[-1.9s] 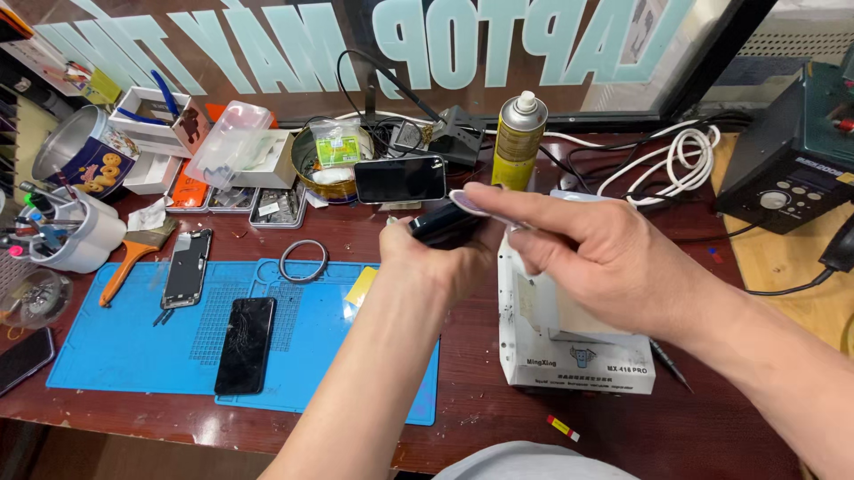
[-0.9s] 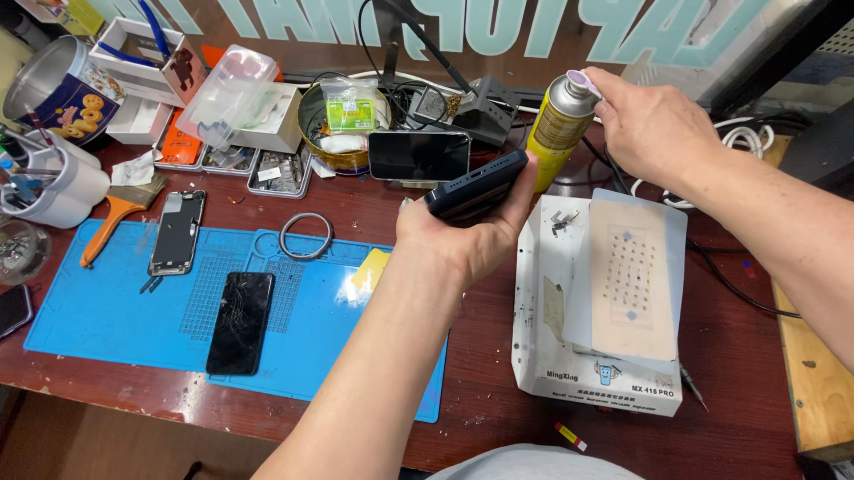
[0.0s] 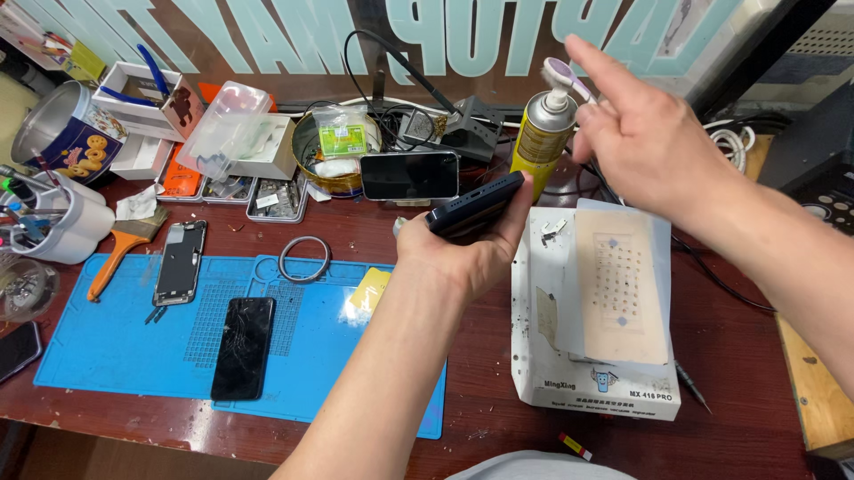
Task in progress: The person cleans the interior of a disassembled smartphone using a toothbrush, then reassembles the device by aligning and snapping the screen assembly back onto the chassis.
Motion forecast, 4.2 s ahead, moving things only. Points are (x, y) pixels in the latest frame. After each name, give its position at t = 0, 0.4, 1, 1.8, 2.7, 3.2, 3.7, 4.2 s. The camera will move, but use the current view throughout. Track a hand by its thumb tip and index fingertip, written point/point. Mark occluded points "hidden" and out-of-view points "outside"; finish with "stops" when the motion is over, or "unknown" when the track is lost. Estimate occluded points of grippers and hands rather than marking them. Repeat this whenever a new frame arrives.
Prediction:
opened smartphone chassis with battery: (476, 207) (481, 208) (498, 219) (487, 226) (592, 202) (610, 201) (624, 223) (628, 228)
white and purple toothbrush: (582, 91) (591, 167) (620, 179) (561, 217) (719, 288) (732, 295) (725, 293) (732, 282)
left hand: (453, 207)/(498, 175) (444, 196)/(482, 168) (463, 197)/(506, 169) (448, 208)/(501, 180) (529, 139)/(599, 170) (603, 277)/(618, 204) (604, 306)/(620, 230) (603, 257)/(628, 231)
right hand: (591, 125)/(579, 51) (575, 207)/(538, 140) (603, 210)/(561, 135) (617, 268)/(574, 205) (685, 269)/(656, 251) (695, 286)/(672, 266) (679, 279)/(667, 270) (679, 265)/(671, 255)

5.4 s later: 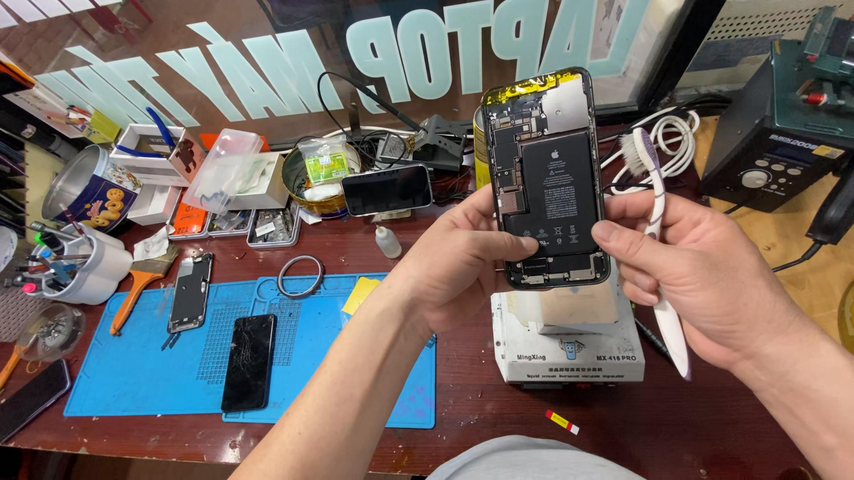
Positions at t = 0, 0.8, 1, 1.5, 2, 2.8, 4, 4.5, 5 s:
opened smartphone chassis with battery: (547, 180) (528, 263) (531, 272) (536, 278) (543, 276) (513, 201) (565, 211) (595, 220) (549, 227)
white and purple toothbrush: (654, 233) (680, 130) (612, 172) (575, 149) (580, 161) (630, 239) (709, 356) (705, 377) (705, 377)
left hand: (533, 249)/(547, 191) (489, 294)/(530, 252) (490, 299)/(532, 248) (490, 303)/(538, 238) (497, 301)/(536, 251) (497, 245)/(503, 196) (542, 222)/(548, 219) (561, 222)/(578, 228) (515, 214)/(539, 219)
right hand: (610, 233)/(600, 220) (693, 140)/(674, 124) (644, 181)/(628, 163) (604, 152)/(595, 130) (603, 168)/(595, 150) (629, 213)/(616, 202) (688, 321)/(698, 317) (682, 182)/(639, 186) (611, 198)/(595, 207)

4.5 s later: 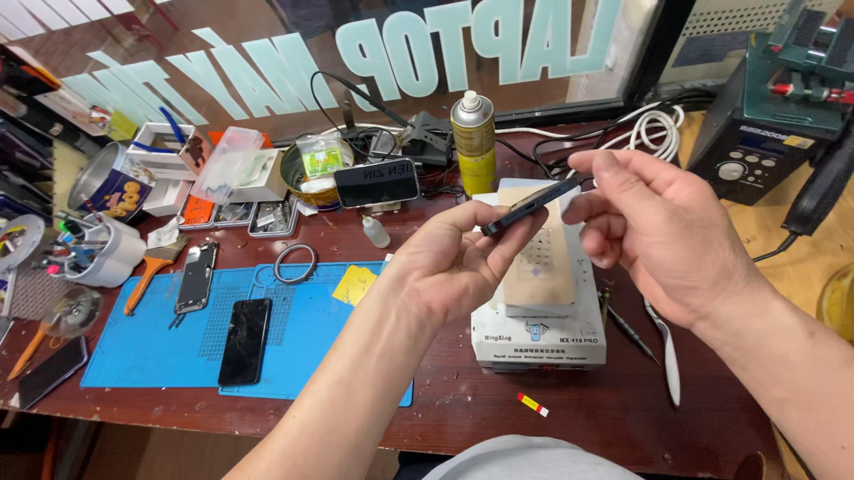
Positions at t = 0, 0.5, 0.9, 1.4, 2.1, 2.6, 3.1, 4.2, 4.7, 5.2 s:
opened smartphone chassis with battery: (534, 204) (488, 211) (448, 206) (427, 211) (412, 183) (438, 208) (435, 207) (388, 170) (394, 164) (437, 179)
left hand: (500, 206)/(522, 213) (460, 200)/(485, 205) (428, 197)/(455, 204) (411, 197)/(424, 212) (400, 207)/(413, 184) (424, 204)/(437, 213) (417, 201)/(430, 212) (381, 205)/(394, 176) (386, 204)/(398, 174) (419, 233)/(431, 196)
right hand: (605, 166)/(573, 171) (533, 180)/(527, 190) (486, 183)/(487, 192) (457, 188)/(462, 195) (466, 207)/(463, 190) (468, 177)/(467, 182) (465, 172)/(463, 188) (449, 200)/(433, 202) (456, 210)/(443, 207) (489, 213)/(475, 214)

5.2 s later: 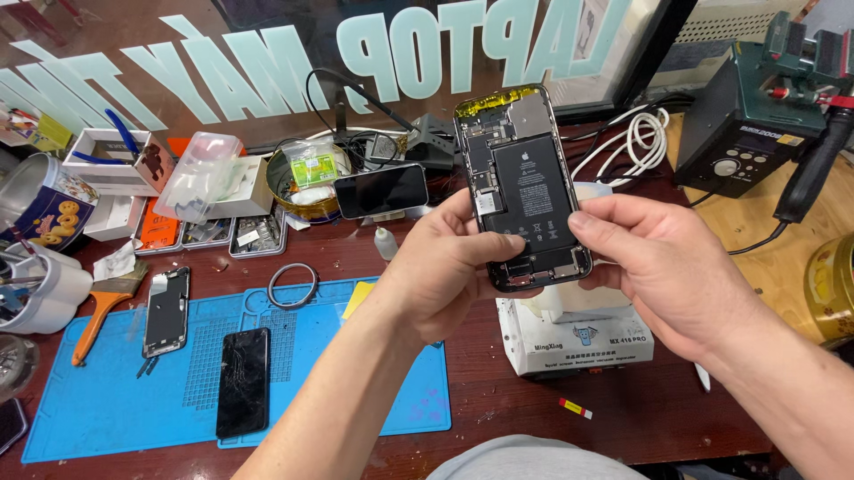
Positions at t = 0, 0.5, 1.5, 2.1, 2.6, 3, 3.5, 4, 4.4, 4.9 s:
opened smartphone chassis with battery: (523, 187) (583, 219) (602, 186) (585, 188) (577, 223) (569, 240) (571, 223) stops
left hand: (516, 245)/(519, 205) (533, 222)/(540, 221) (547, 185)/(553, 198) (525, 186)/(540, 205) (564, 242)/(546, 226) (554, 257)/(542, 253) (505, 276)/(493, 264) (337, 266)/(336, 278) (183, 314)/(148, 322) (192, 318)/(146, 323)
right hand: (585, 220)/(559, 222) (634, 230)/(616, 231) (699, 126)/(642, 177) (672, 125)/(622, 190) (628, 216)/(604, 215) (615, 234)/(600, 228) (592, 196)/(585, 184) (353, 267)/(347, 255) (295, 283)/(294, 276) (281, 288)/(286, 284)

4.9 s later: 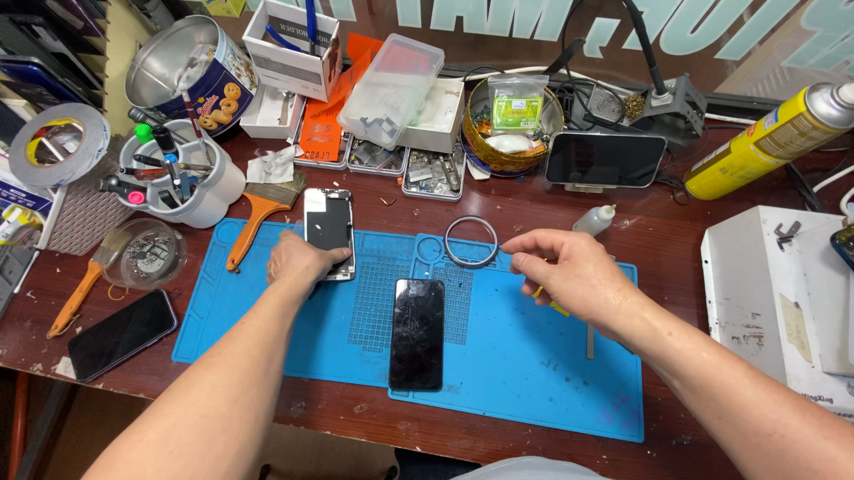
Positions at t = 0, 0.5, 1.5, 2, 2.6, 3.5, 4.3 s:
opened smartphone chassis with battery: (846, 245) (846, 245) outside outside outside outside outside
detached phone screen assembly: (328, 232) (428, 176) outside outside outside outside outside
left hand: (349, 255)/(298, 249) (419, 198)/(408, 199) outside outside/(849, 256) outside outside outside
right hand: (517, 264)/(507, 256) (615, 260)/(599, 239) outside outside outside outside outside

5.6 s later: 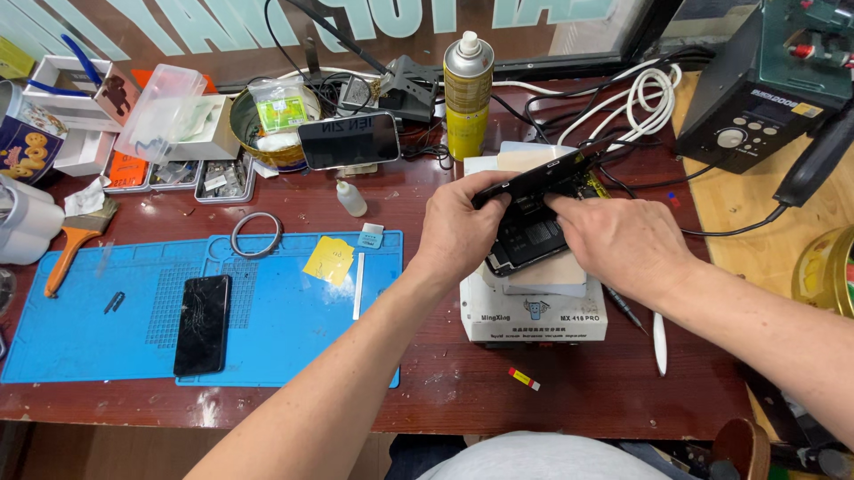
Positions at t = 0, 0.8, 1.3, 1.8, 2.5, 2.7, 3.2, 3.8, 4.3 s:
right hand: (563, 225)/(555, 205) (573, 229)/(558, 216) (565, 227)/(558, 208) (564, 227)/(558, 208) (565, 229)/(563, 210) (565, 227)/(559, 211) (565, 230)/(556, 214) (569, 231)/(560, 212) (568, 232)/(568, 228)

